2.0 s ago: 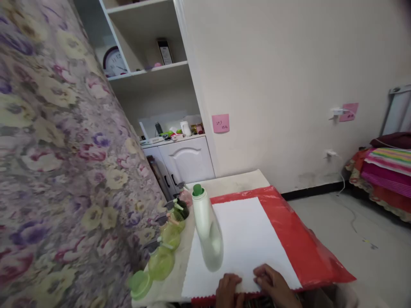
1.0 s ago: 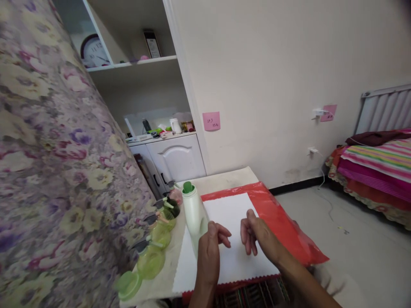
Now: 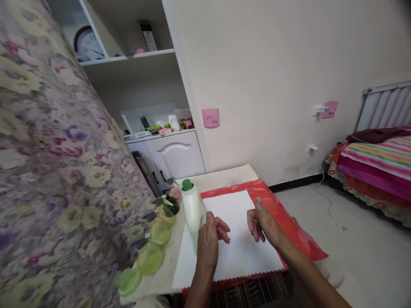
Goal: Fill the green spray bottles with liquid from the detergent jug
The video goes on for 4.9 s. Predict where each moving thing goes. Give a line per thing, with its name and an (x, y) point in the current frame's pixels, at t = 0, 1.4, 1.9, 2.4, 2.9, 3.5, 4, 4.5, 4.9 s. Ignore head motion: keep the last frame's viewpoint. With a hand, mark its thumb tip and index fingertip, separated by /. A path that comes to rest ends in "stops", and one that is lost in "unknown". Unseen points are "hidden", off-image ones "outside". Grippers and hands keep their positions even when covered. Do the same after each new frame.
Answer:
pale green detergent jug: (193, 216) (193, 212) (234, 201) (255, 208) (259, 212) stops
round translucent green spray bottle: (151, 258) (151, 258) (151, 258) (151, 258) (151, 258) (151, 258) (150, 264) (158, 263) (232, 276)
grey spray head with green trigger and tube: (142, 242) (142, 242) (142, 242) (142, 242) (142, 242) (142, 242) (139, 249) (147, 247) (220, 245)
left hand: (209, 212)/(230, 231) (207, 262)/(194, 250) (207, 262)/(196, 248) (207, 262)/(196, 248) (207, 262)/(196, 249) (202, 262)/(195, 250) (151, 261)/(136, 259) (163, 258)/(151, 252) (233, 278)/(221, 256)
right hand: (258, 200)/(252, 232) (196, 231)/(197, 226) (244, 220)/(247, 217) (264, 228)/(266, 225) (265, 227)/(267, 226) (272, 227)/(274, 217) (272, 269)/(271, 258) unknown

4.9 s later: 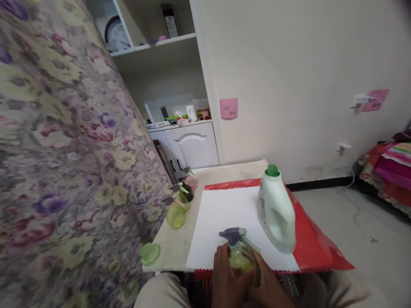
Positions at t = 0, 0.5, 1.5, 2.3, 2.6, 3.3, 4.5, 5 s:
round translucent green spray bottle: (243, 265) (251, 290) (254, 284) (260, 288) (256, 287) (257, 272) (246, 254) (245, 245)
grey spray head with green trigger and tube: (233, 235) (238, 239) (234, 241) (235, 244) (231, 242) hidden (190, 201) (214, 215)
left hand: (244, 267)/(232, 245) (240, 256)/(250, 255) (247, 256)/(245, 249) (252, 256)/(248, 247) (245, 250)/(237, 233) unknown

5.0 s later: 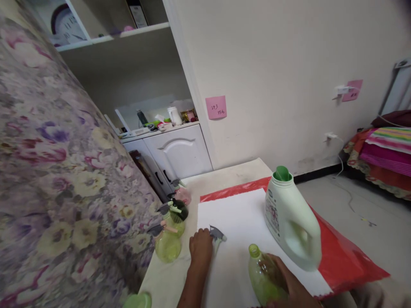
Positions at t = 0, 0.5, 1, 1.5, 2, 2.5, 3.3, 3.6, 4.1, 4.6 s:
pale green detergent jug: (291, 220) (291, 220) (291, 220) (291, 220) (286, 215) (287, 216) (302, 211) (305, 213) (316, 228) (322, 239)
round translucent green spray bottle: (266, 277) (252, 258) (241, 245) (241, 245) (240, 244) (241, 245) (247, 247) (251, 250) (243, 250) (240, 251)
left hand: (209, 237)/(210, 236) (205, 241)/(205, 231) (225, 247)/(226, 235) (239, 251)/(226, 230) (240, 252)/(228, 230) (241, 258)/(228, 232) (241, 250)/(228, 231) (246, 237)/(243, 225) (245, 235)/(246, 227) (247, 239)/(248, 228)

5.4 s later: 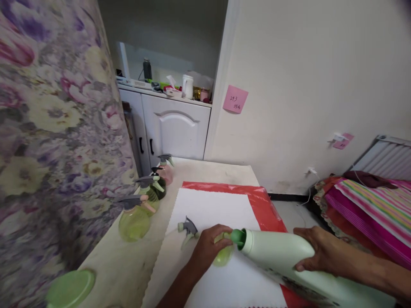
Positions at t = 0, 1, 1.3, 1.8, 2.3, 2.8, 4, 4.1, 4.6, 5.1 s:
pale green detergent jug: (301, 267) (302, 265) (302, 264) (301, 261) (300, 259) (300, 258) (300, 260) stops
right hand: (297, 267)/(296, 254) (298, 262)/(294, 247) (298, 262)/(295, 248) (296, 261)/(296, 247) (297, 259)/(297, 246) stops

